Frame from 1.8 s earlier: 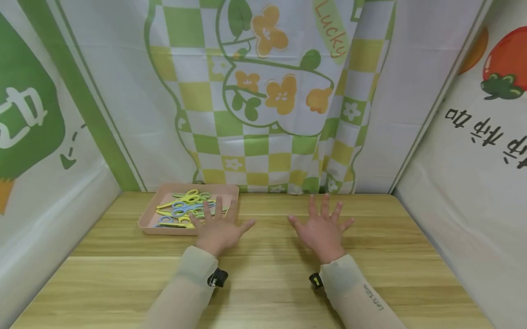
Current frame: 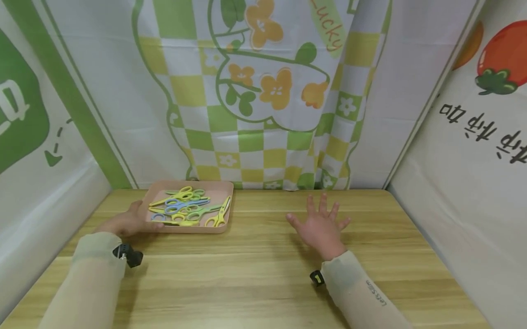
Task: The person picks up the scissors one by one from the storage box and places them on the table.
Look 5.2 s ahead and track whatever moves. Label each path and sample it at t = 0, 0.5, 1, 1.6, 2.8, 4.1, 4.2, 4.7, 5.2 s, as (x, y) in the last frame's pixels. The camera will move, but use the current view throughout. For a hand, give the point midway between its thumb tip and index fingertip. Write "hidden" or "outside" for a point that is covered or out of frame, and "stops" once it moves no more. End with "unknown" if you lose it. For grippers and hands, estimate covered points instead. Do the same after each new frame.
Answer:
pink storage tray: (188, 207) (194, 207) (197, 208) stops
yellow scissors: (221, 215) (221, 215) (221, 215) (221, 215) (228, 216) (233, 207) (234, 207) (238, 207) (246, 205)
left hand: (149, 211) (157, 213) stops
right hand: (291, 203) (286, 204) (268, 202) (232, 209) (231, 220) (237, 211) (236, 210) (235, 210) (244, 209)

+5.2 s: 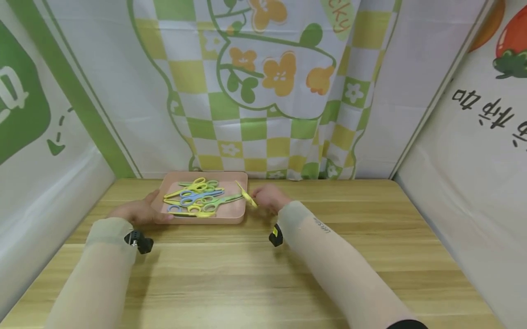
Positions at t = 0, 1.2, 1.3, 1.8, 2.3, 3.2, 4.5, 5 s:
yellow scissors: (247, 196) (299, 206) (306, 205) (337, 203) (363, 204) stops
right hand: (247, 199) (303, 203) (310, 199) (342, 198) (368, 196) (356, 196) (199, 213) (198, 215)

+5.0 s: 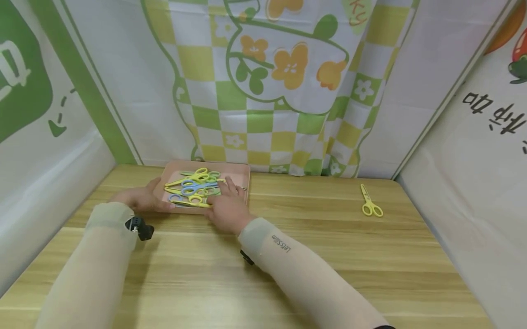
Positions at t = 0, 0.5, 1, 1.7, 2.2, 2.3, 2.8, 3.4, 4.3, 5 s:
yellow scissors: (196, 205) (194, 204) (199, 199) (211, 188) (228, 181) (235, 182) (275, 187) (314, 197) (329, 199) (341, 198)
right hand: (200, 206) (202, 205) (212, 199) (224, 191) (238, 186) (242, 185) (282, 191) (319, 203) (326, 210) (338, 209)

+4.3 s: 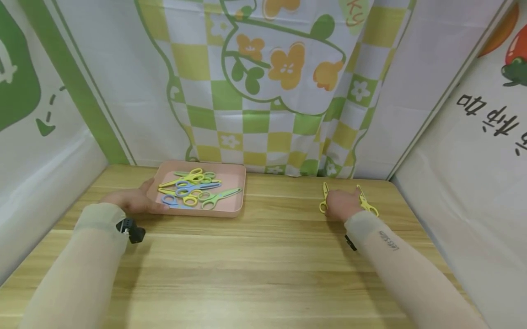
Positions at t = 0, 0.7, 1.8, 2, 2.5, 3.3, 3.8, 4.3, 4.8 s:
yellow scissors: (325, 200) (337, 199) stops
green scissors: hidden hidden (218, 198) (218, 198) (218, 198) (221, 197) (222, 198) (225, 196) (226, 190)
right hand: (322, 210) (335, 210) (264, 188) (228, 195) (198, 208) (225, 204) (225, 202) (229, 200) (232, 196)

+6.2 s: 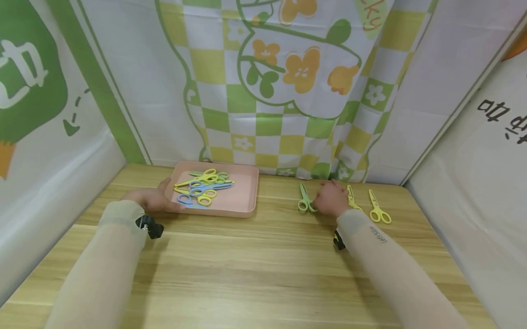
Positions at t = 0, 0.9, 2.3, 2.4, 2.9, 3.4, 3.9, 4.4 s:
green scissors: (306, 200) (325, 200) (329, 200) stops
yellow scissors: (199, 196) (199, 196) (199, 196) (199, 196) (199, 196) (200, 196) (211, 198) (216, 202)
right hand: (309, 202) (322, 198) (264, 189) (245, 193) (199, 211) (197, 210) (207, 209) (222, 206)

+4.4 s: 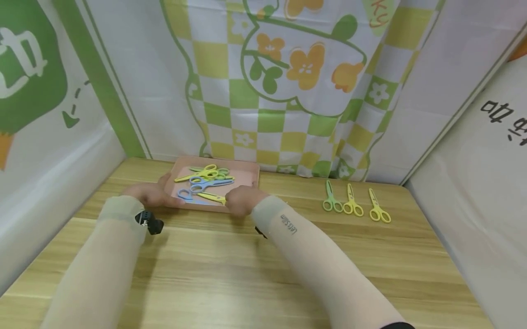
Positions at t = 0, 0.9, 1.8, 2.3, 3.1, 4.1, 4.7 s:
yellow scissors: (217, 198) (222, 198) (233, 194) (251, 185) (293, 197) (301, 200) (309, 196)
right hand: (222, 203) (231, 193) (242, 195) (255, 191) (298, 201) (300, 216) (306, 213)

